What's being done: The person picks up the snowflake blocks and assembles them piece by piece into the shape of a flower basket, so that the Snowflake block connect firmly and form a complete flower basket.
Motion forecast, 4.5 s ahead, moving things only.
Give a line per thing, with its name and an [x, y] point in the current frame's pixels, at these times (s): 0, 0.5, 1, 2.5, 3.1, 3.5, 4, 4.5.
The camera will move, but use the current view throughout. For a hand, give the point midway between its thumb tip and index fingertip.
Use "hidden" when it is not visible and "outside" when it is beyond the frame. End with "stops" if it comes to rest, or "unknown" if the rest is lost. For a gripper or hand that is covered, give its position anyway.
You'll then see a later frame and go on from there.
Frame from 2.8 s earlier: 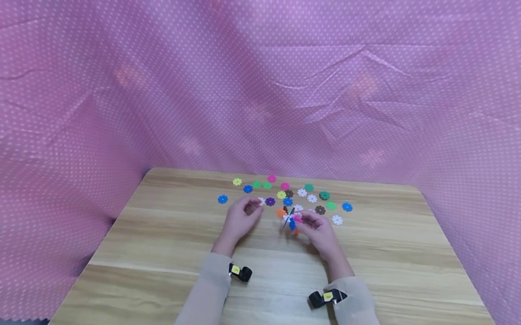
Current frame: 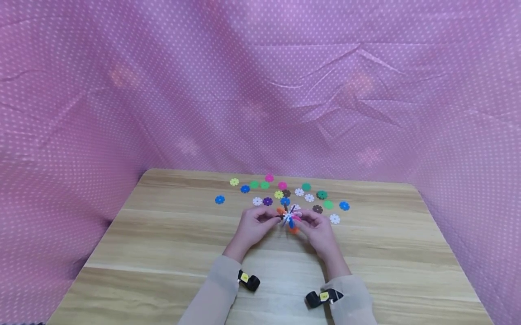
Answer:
multicolored snowflake block assembly: [290, 216] [289, 216] [290, 219] [294, 214] [296, 217] [299, 218] stops
blue snowflake block: [220, 200] [220, 200] [220, 200] [233, 205] [266, 208] [286, 217] stops
left hand: [276, 218] [278, 217] [280, 221] [231, 202] [261, 206] [280, 216] [282, 217] [285, 219]

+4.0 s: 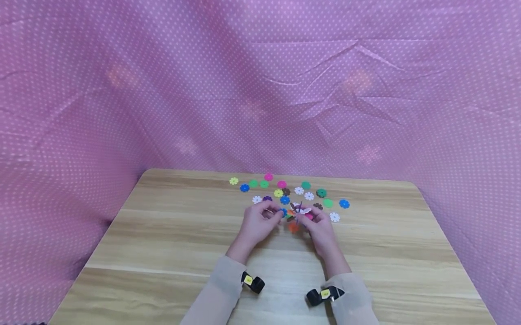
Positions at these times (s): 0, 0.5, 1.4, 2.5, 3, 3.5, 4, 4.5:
blue snowflake block: [283, 213] [284, 212] [286, 209] [285, 209] [286, 206] [285, 206] [285, 208] [290, 204]
yellow snowflake block: [234, 181] [234, 181] [234, 181] [248, 196] [276, 213] [281, 215] stops
left hand: [279, 212] [282, 214] [228, 182] [247, 197] [272, 208] [277, 217] [280, 219] [267, 207]

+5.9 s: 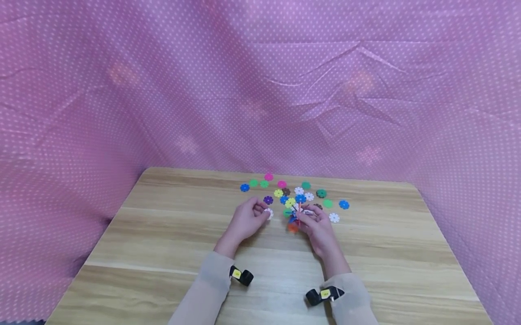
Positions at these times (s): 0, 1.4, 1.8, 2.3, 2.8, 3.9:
white snowflake block: [269, 214] [283, 215] [285, 216] [283, 212] stops
left hand: [265, 210] [279, 213] [281, 215] [277, 207] [270, 204] [242, 195]

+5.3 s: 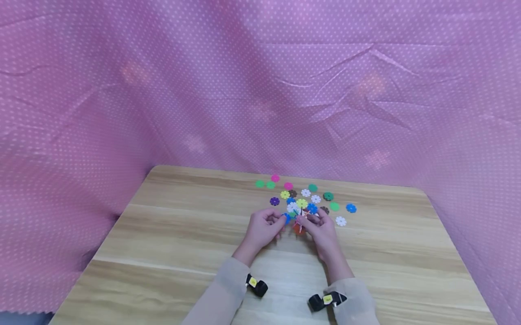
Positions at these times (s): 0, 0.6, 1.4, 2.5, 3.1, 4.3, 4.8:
blue snowflake block: [313, 209] [311, 210] [315, 207] [320, 217] stops
yellow snowflake block: [302, 203] [302, 205] [306, 201] [316, 206] stops
white snowflake block: [292, 208] [292, 209] [296, 204] [307, 203] [304, 203] stops
blue snowflake block: [287, 218] [290, 219] [290, 214] [296, 202] [295, 203] stops
purple snowflake block: [274, 200] [274, 200] [274, 200] [271, 211] [285, 210] [286, 214] [286, 215]
left hand: [283, 219] [285, 220] [276, 204] [271, 213] [278, 209] [279, 213] [283, 215]

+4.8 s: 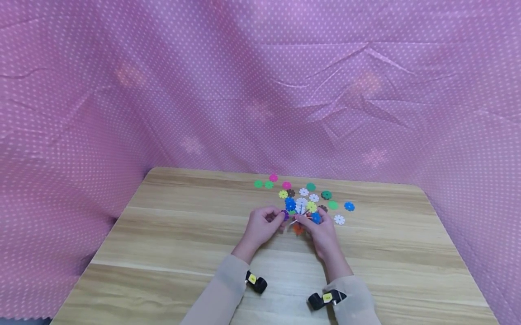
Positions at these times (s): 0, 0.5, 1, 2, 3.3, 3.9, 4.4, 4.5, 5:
white snowflake block: [301, 205] [299, 205] [302, 204] [312, 200] [314, 202] [311, 205] stops
blue snowflake block: [291, 205] [289, 206] [292, 204] [302, 196] [303, 199] [302, 199] [300, 202] stops
purple snowflake block: [285, 216] [286, 217] [288, 215] [295, 203] [294, 203] [291, 204] [290, 205] stops
light green snowflake block: [259, 184] [259, 184] [259, 184] [259, 184] [270, 209] [286, 212] [290, 214] stops
left hand: [282, 216] [282, 217] [284, 216] [256, 183] [266, 208] [280, 213] [283, 217] stops

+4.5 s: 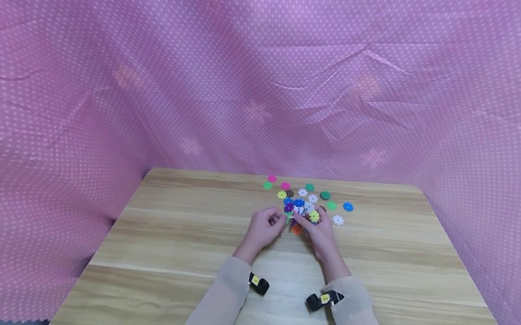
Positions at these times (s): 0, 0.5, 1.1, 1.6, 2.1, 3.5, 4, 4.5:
white snowflake block: [309, 208] [308, 208] [307, 209] [311, 212] [314, 211] [317, 216] stops
blue snowflake block: [299, 203] [298, 205] [297, 203] [302, 203] [307, 203] [313, 205] stops
purple snowflake block: [288, 208] [288, 209] [287, 207] [290, 203] [296, 201] [304, 200] stops
light green snowflake block: [288, 216] [290, 215] [289, 215] [290, 213] [289, 208] [295, 202] stops
light green snowflake block: [268, 186] [268, 186] [268, 186] [268, 186] [268, 186] [271, 198] [282, 206] [287, 212]
left hand: [282, 219] [284, 220] [283, 218] [283, 212] [270, 195] [268, 202] [276, 208] [281, 214]

